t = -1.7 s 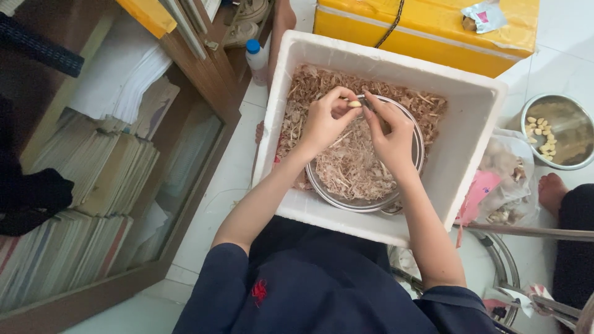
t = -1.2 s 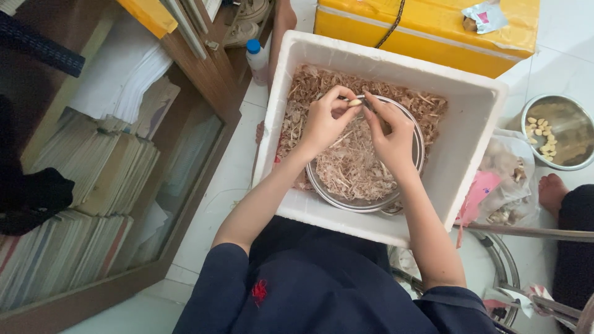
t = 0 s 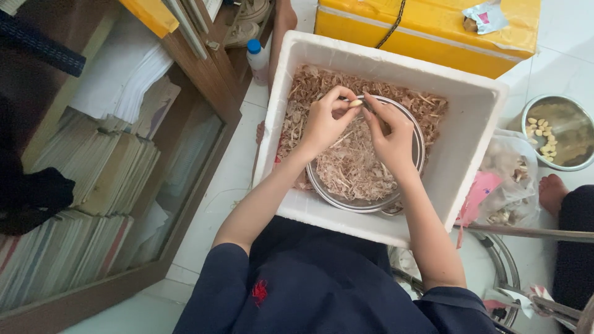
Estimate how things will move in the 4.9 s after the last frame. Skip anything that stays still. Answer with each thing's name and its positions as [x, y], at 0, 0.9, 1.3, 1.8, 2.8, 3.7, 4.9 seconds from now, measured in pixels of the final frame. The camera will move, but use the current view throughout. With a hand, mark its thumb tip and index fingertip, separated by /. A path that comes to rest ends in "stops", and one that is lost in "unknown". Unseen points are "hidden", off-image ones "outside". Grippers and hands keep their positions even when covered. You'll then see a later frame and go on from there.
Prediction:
garlic clove: [355, 103] [355, 103] [355, 103] [355, 103] [355, 103] [355, 101] [354, 119]
small paring knife: [366, 105] [365, 106] [365, 106] [366, 107] [365, 108] [367, 111] [366, 125]
left hand: [357, 111]/[354, 103] [358, 111]/[353, 103] [358, 110]/[354, 103] [356, 109]/[355, 104] [357, 111]/[357, 103] [356, 109]/[359, 98] [352, 124]/[349, 123]
right hand: [366, 114]/[365, 97] [364, 114]/[363, 98] [366, 113]/[364, 97] [366, 113]/[364, 98] [366, 114]/[363, 100] [363, 117]/[361, 97] [367, 133]/[366, 127]

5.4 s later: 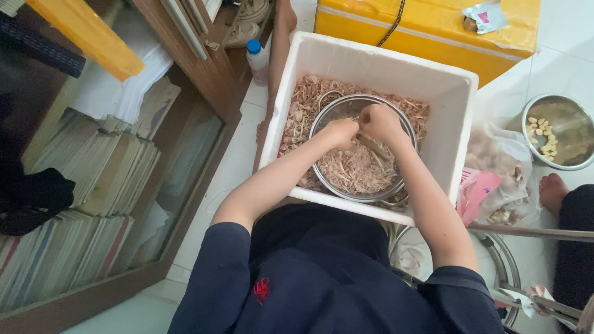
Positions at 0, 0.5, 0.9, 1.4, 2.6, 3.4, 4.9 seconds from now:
garlic clove: [361, 134] [371, 147] [370, 147] [373, 146] [371, 153] [373, 161] [374, 161]
silver and pink snack packet: [484, 18] [484, 18] [484, 18] [477, 28] [318, 302] [318, 295] [336, 300]
left hand: [353, 145]/[347, 141] [367, 153]/[365, 147] [366, 153]/[364, 148] [369, 150]/[370, 146] [369, 160]/[369, 152] [366, 163]/[370, 162] [374, 172]/[371, 165]
right hand: [361, 127]/[363, 123] [377, 85]/[379, 81] [461, 45]/[494, 7] [464, 42]/[464, 26] [355, 287]/[336, 266] [336, 327]/[310, 324] [404, 265]/[399, 268]

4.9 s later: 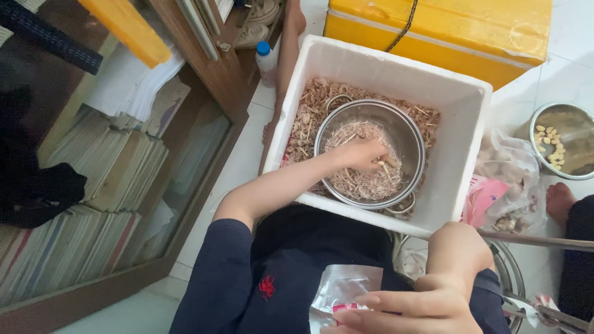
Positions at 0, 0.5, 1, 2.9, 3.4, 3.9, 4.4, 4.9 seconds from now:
silver and pink snack packet: [344, 298] [346, 298] [346, 297] hidden [342, 294] [342, 268] [475, 10] [472, 24]
left hand: [380, 173]/[378, 166] [380, 175]/[378, 167] [381, 174]/[379, 168] [380, 173]/[380, 168] [375, 169]/[394, 167] stops
right hand: [411, 266]/[406, 269] [404, 280]/[401, 284] [396, 286]/[396, 291] unknown

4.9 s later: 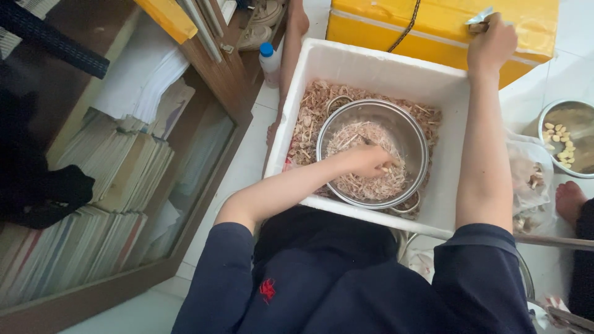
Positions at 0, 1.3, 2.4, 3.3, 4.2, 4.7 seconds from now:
garlic clove: [385, 169] [377, 124] [377, 120] [372, 119] [411, 172] [382, 101]
small paring knife: [393, 161] [383, 137] [383, 137] [411, 116] [458, 108] [429, 110]
silver and pink snack packet: [480, 20] [497, 28] stops
left hand: [379, 172]/[398, 165] [373, 130]/[375, 125] [374, 127]/[380, 116] [370, 126]/[372, 117] [405, 169]/[411, 165] [386, 111]/[385, 100]
right hand: [483, 25]/[484, 23] [383, 144]/[381, 139] [381, 149]/[383, 139] [402, 123]/[405, 111] [445, 111]/[457, 109] [422, 112]/[428, 107]

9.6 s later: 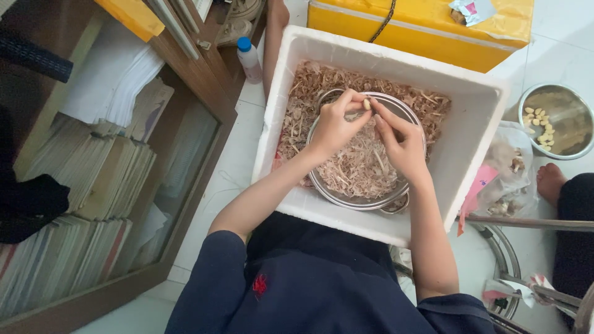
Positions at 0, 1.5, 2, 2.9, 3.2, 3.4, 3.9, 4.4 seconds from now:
left hand: [371, 113]/[366, 104] [372, 111]/[369, 99] [371, 113]/[368, 101] [372, 100]/[381, 90] [372, 99]/[380, 86] [372, 98]/[380, 86] [373, 100]/[379, 89] [372, 100]/[376, 90]

